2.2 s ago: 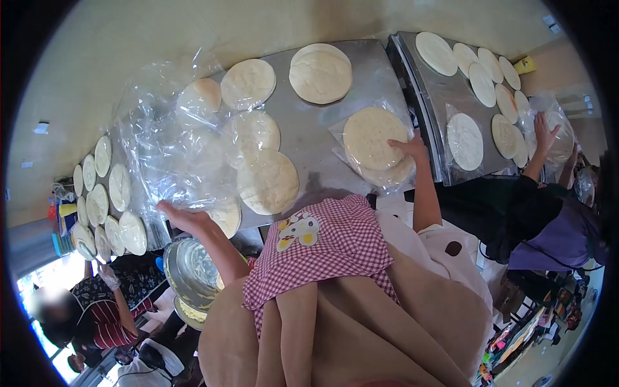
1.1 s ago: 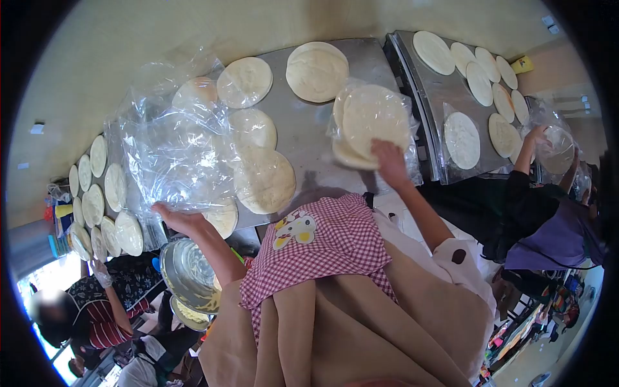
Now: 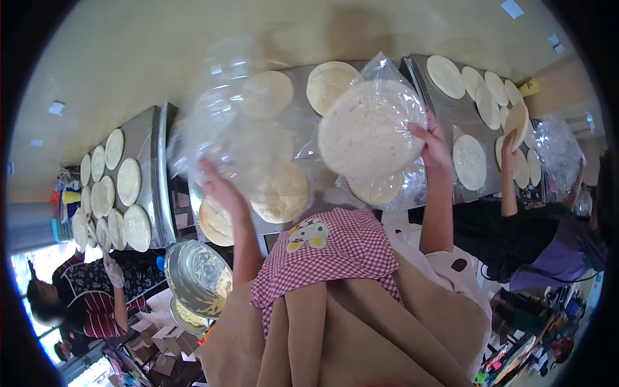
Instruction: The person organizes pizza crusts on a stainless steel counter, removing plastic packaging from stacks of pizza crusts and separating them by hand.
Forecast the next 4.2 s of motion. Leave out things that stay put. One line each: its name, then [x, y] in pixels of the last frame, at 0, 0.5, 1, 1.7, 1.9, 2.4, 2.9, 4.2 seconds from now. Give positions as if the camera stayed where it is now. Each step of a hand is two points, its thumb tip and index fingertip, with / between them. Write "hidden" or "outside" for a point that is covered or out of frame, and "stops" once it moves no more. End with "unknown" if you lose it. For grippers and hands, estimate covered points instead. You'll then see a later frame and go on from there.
bunch of clear plastic wrappers: [227, 131] [273, 127] [271, 150] [273, 153] [268, 148] [266, 144] [270, 144] [245, 163]
round pizza crust: [370, 129] [296, 160] [299, 174] [298, 177] [293, 170] [286, 170] [285, 168] [264, 187]
left hand: [204, 162]/[206, 162] [254, 166]/[249, 156] [252, 169]/[258, 163] [248, 169]/[261, 161] [241, 168]/[258, 158] [232, 165]/[247, 155] [235, 166]/[247, 157] [222, 197]/[223, 190]
right hand: [408, 127]/[410, 109] [329, 157]/[338, 143] [301, 123]/[297, 112] [314, 123]/[317, 118] [331, 100]/[333, 99] [354, 105]/[356, 106] [330, 142]/[337, 135] [285, 174]/[280, 154]

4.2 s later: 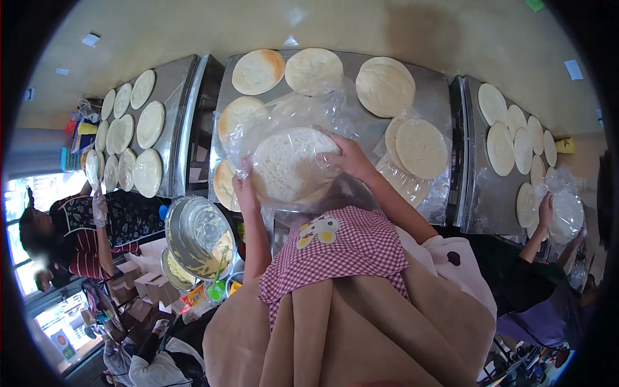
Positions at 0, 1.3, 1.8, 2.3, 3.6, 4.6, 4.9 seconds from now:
bunch of clear plastic wrappers: [280, 135] [171, 174] [203, 129] [244, 98] [332, 135] [323, 130] [328, 132]
round pizza crust: [294, 164] [304, 108] [310, 107] stops
round pizza crust: [399, 184] [399, 184] [398, 186] [443, 209] [346, 158] [332, 152] [334, 146]
left hand: [249, 164]/[250, 157] [155, 223]/[157, 218] [169, 174]/[174, 167] [198, 144]/[198, 136] [311, 141]/[306, 122] [292, 139]/[299, 131] [290, 131]/[304, 127]
right hand: [321, 159]/[320, 136] [317, 148]/[306, 132] [412, 191]/[439, 186] [453, 204]/[457, 193] [361, 132]/[356, 116] [393, 130]/[393, 124] [395, 122]/[396, 113]

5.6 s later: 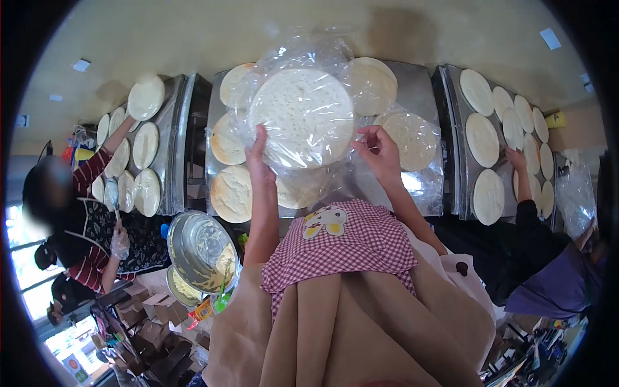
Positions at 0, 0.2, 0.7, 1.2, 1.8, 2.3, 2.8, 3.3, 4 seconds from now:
bunch of clear plastic wrappers: [295, 111] [294, 109] [282, 129] [283, 123] [201, 142] [261, 115] [288, 135] [293, 149] [311, 151]
round pizza crust: [302, 118] [305, 119] [292, 131] [290, 125] [217, 137] [278, 122] [299, 134] [296, 141] [320, 144]
left hand: [261, 127]/[265, 120] [264, 130]/[266, 128] [252, 140]/[266, 134] [244, 138]/[256, 131] [187, 176]/[187, 173] [236, 142]/[241, 134] [259, 139]/[273, 135] [262, 142]/[277, 140] [310, 149]/[308, 147]
right hand: [355, 146]/[361, 133] [358, 144]/[360, 136] [347, 170]/[345, 160] [337, 188]/[329, 184] [323, 161]/[324, 127] [308, 182]/[304, 155] [313, 149]/[314, 149] [310, 121]/[313, 126] [317, 138]/[319, 137]

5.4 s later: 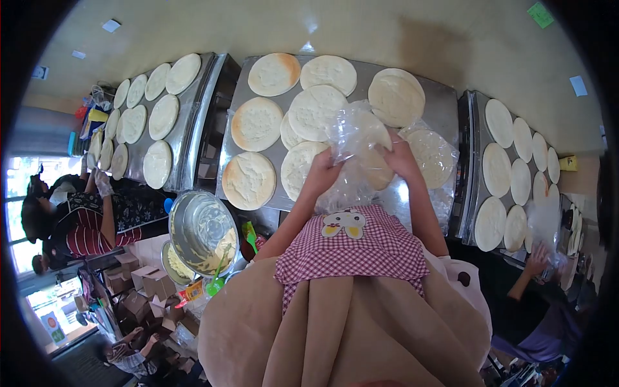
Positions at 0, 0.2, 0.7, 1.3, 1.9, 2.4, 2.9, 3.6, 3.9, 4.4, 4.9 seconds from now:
bunch of clear plastic wrappers: [350, 155] [326, 146] [324, 133] [344, 137] [284, 133] [193, 151] [243, 118] [367, 110] [361, 111] [348, 116] [375, 125]
round pizza crust: [369, 145] [403, 146] [422, 170] [371, 149] [368, 124] [343, 115] [343, 115] hidden hidden hidden hidden
round pizza crust: [429, 159] [429, 159] [429, 159] [429, 159] [429, 159] [429, 159] [427, 158] [421, 147] [420, 139] [424, 129] [392, 120]
left hand: [345, 158]/[346, 148] [306, 147]/[306, 140] [296, 123]/[295, 117] [323, 127]/[324, 126] [246, 137]/[246, 136] [164, 189]/[168, 189] [198, 142]/[198, 144] [341, 109]/[337, 108] [338, 111]/[337, 111] [328, 111]/[328, 110] [345, 120]/[348, 115]
right hand: [380, 147]/[386, 125] [417, 150]/[416, 127] [459, 174]/[456, 143] [397, 144]/[396, 127] [400, 122]/[395, 111] [383, 140]/[387, 136] [432, 169]/[449, 171] [440, 136]/[439, 115] [437, 125]/[438, 109] [453, 126]/[453, 115] [406, 144]/[416, 136]

